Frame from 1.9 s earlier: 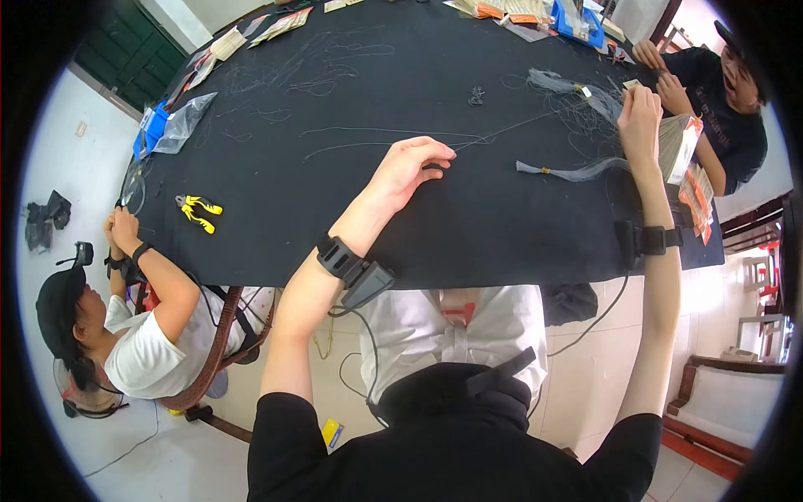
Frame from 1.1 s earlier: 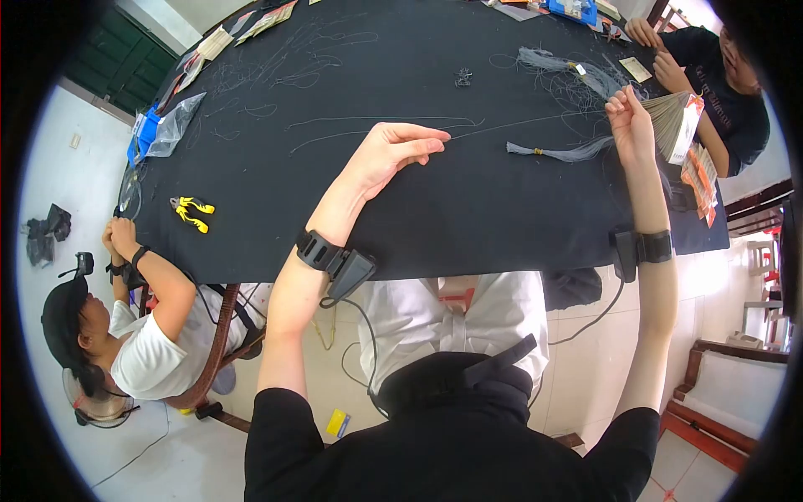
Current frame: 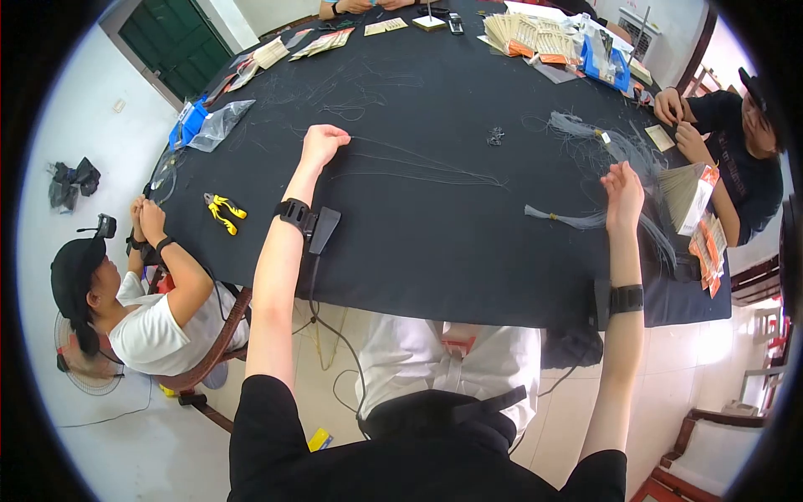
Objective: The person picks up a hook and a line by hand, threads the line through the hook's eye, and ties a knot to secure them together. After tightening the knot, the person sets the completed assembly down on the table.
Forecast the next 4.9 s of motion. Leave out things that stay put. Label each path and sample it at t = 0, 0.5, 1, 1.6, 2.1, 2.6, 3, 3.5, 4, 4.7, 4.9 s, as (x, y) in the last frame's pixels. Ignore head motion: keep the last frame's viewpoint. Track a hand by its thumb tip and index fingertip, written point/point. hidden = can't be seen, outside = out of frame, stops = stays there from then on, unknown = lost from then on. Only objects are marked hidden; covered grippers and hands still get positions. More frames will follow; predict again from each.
thin gray line with tied hook: (427, 158) (446, 154) stops
left hand: (348, 140)/(346, 136) (441, 130)/(438, 127) (491, 144)/(485, 138) (494, 131)/(491, 130) (489, 131)/(484, 127) (491, 120)/(487, 119) (497, 121)/(498, 113) (496, 124)/(497, 121) (494, 127)/(494, 124) (544, 225)/(549, 208) (548, 223)/(549, 212)
right hand: (627, 163)/(618, 163) (610, 162)/(604, 167) (608, 163)/(601, 167) (609, 163)/(603, 168) (607, 163)/(602, 168) (608, 161)/(602, 167) (609, 162)/(601, 166) (607, 162)/(600, 166) (608, 162)/(600, 166) (582, 210)/(584, 205) (572, 229)/(577, 222)

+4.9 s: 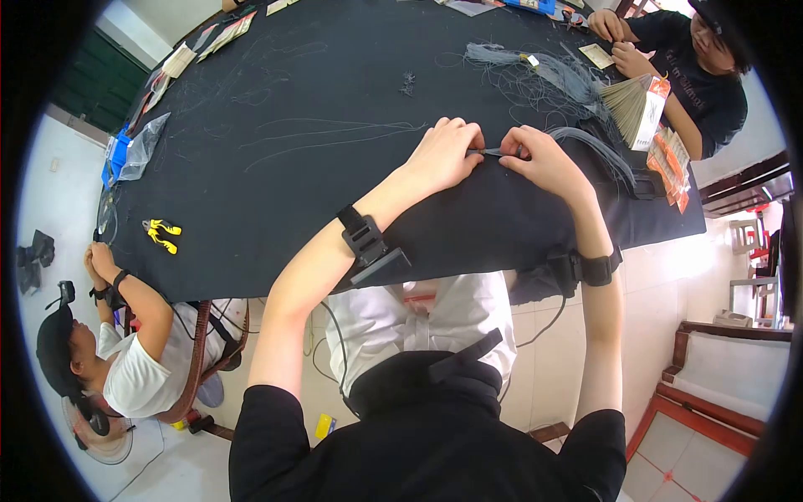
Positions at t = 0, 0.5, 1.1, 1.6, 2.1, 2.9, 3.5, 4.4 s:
small dark fishing hook: hidden hidden hidden (430, 164) (430, 164) (430, 164) (420, 151) (398, 126)
thin gray fishing line: hidden hidden hidden (424, 141) (353, 208) (322, 214) (301, 215) (311, 199)
left hand: (478, 159)/(476, 147) (477, 152)/(474, 149) (493, 135)/(491, 126) (380, 100)/(387, 125) (259, 201)/(253, 216) (420, 183)/(422, 184) (395, 140)/(398, 138) (392, 127)/(398, 126)
right hand: (506, 161)/(511, 152) (511, 155)/(514, 151) (542, 114)/(543, 113) (492, 170)/(492, 168) (447, 190)/(449, 186) (447, 180)/(451, 177) (421, 153)/(429, 156) (400, 127)/(401, 135)

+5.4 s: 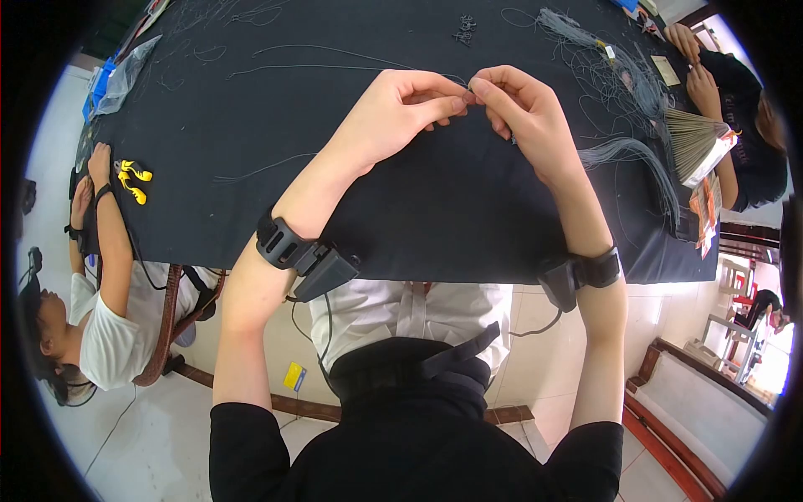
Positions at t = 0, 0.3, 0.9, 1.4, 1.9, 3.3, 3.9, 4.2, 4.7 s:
thin gray fishing line: (311, 154) (312, 155) (316, 154) (317, 152) (318, 152) (323, 149) (319, 150) (322, 149) (325, 145)
left hand: (462, 102)/(469, 100) (458, 94)/(468, 96) (457, 92)/(466, 99) (456, 91)/(468, 101) (460, 90)/(468, 96) (463, 86)/(466, 92) (451, 85)/(460, 90) (455, 87)/(463, 89) (455, 80)/(463, 88)

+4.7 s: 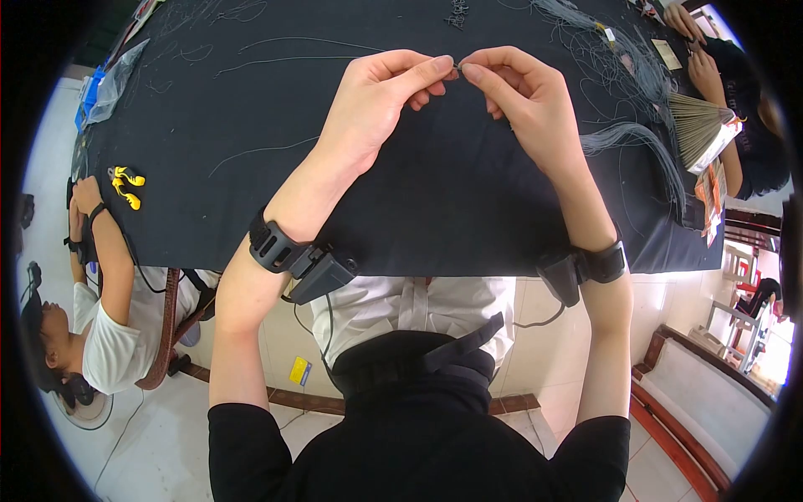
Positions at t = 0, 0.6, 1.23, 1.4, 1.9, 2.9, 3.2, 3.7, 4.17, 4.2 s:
small dark fishing hook: (458, 65) (461, 66) (456, 69) (456, 70) (462, 68) (460, 49) (434, 45) (430, 47) (431, 54) (430, 55)
thin gray fishing line: (311, 139) (313, 138) (314, 138) (314, 137) (309, 136) (487, 228) (491, 186) (467, 71) (481, 71) (481, 70)
left hand: (446, 64)/(455, 72) (452, 72)/(458, 76) (444, 70)/(454, 71) (446, 71)/(456, 73) (457, 75)/(457, 73) (452, 48)/(450, 48) (430, 41)/(430, 44) (426, 47)/(425, 46) (424, 58)/(424, 59) (424, 59)/(424, 60)
right hand: (474, 72)/(466, 64) (470, 75)/(465, 68) (469, 78)/(463, 69) (467, 81)/(464, 71) (478, 87)/(457, 55) (443, 161)/(422, 187) (451, 119)/(444, 155) (507, 57)/(507, 89) (568, 41)/(546, 26) (566, 42)/(541, 22)

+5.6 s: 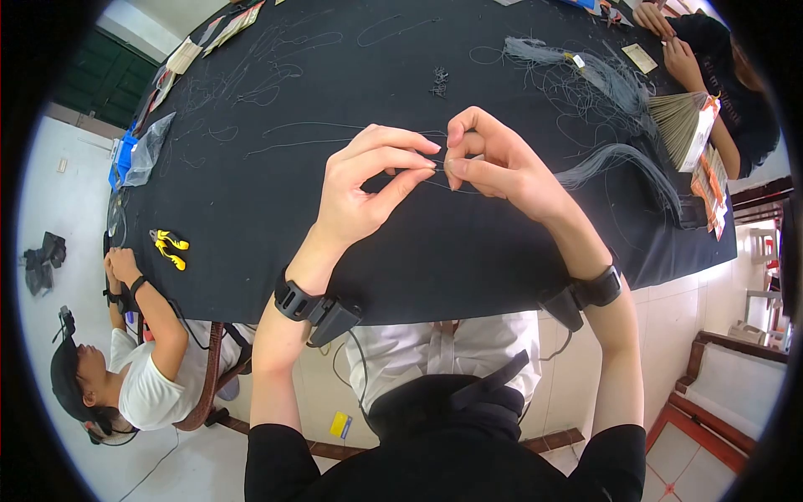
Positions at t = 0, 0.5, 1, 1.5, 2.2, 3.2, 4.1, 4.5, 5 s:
small dark fishing hook: (438, 168) (439, 169) (435, 164) (428, 157) (444, 181) (435, 166) (450, 179) stops
thin gray fishing line: (462, 191) (462, 191) (460, 191) (426, 185) (461, 187) (437, 173) (466, 192) (466, 197) (462, 197)
left hand: (425, 173)/(429, 165) (426, 172)/(431, 165) (421, 169)/(426, 164) (417, 163)/(418, 162) (430, 187)/(433, 183) (424, 171)/(427, 168) (438, 184)/(440, 180) stops
right hand: (462, 165)/(455, 145) (460, 168)/(451, 149) (451, 168)/(439, 153) (440, 178)/(442, 184) (445, 161)/(447, 171) (438, 176)/(441, 184) (458, 151)/(446, 163) (459, 149)/(446, 164) (453, 164)/(441, 178)

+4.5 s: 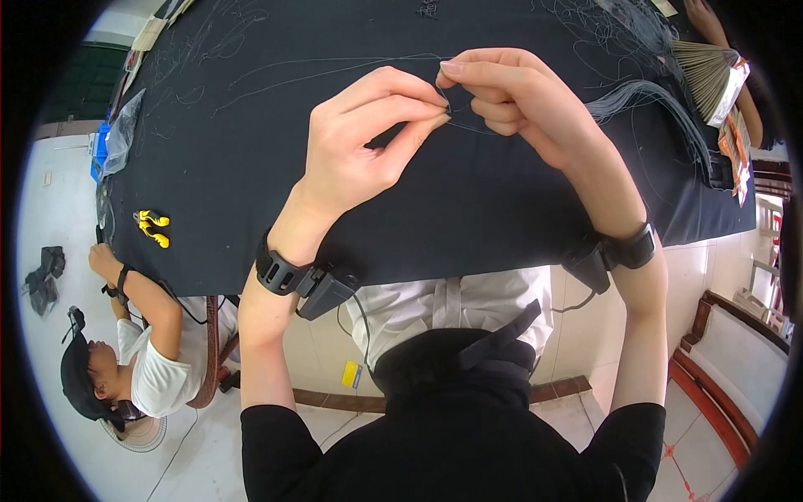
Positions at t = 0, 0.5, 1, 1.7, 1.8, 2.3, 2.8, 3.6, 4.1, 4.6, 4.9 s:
small dark fishing hook: (449, 110) (447, 113) (450, 112) (417, 74) (403, 65) (412, 73) (418, 83) (398, 66) (411, 79) (439, 101) (439, 104)
thin gray fishing line: (469, 128) (463, 128) (466, 134) (449, 133) (445, 129) (447, 129) (449, 122) (437, 133) (435, 135) (453, 136) (453, 142)
left hand: (434, 117)/(436, 111) (431, 114)/(436, 109) (436, 117)/(438, 111) (404, 82)/(402, 82) (391, 73)/(388, 72) (395, 81)/(392, 76) (402, 88)/(403, 85) (386, 75)/(385, 73) (395, 87)/(405, 79) (421, 106)/(429, 98) (424, 103)/(427, 97)
right hand: (456, 68)/(440, 88) (448, 85)/(434, 104) (451, 73)/(440, 92) (430, 107)/(425, 119) (427, 108)/(426, 119) (444, 85)/(442, 101) (465, 60)/(459, 84) (453, 94)/(432, 112) (430, 105)/(420, 115) (450, 72)/(435, 88) (439, 83)/(426, 99)

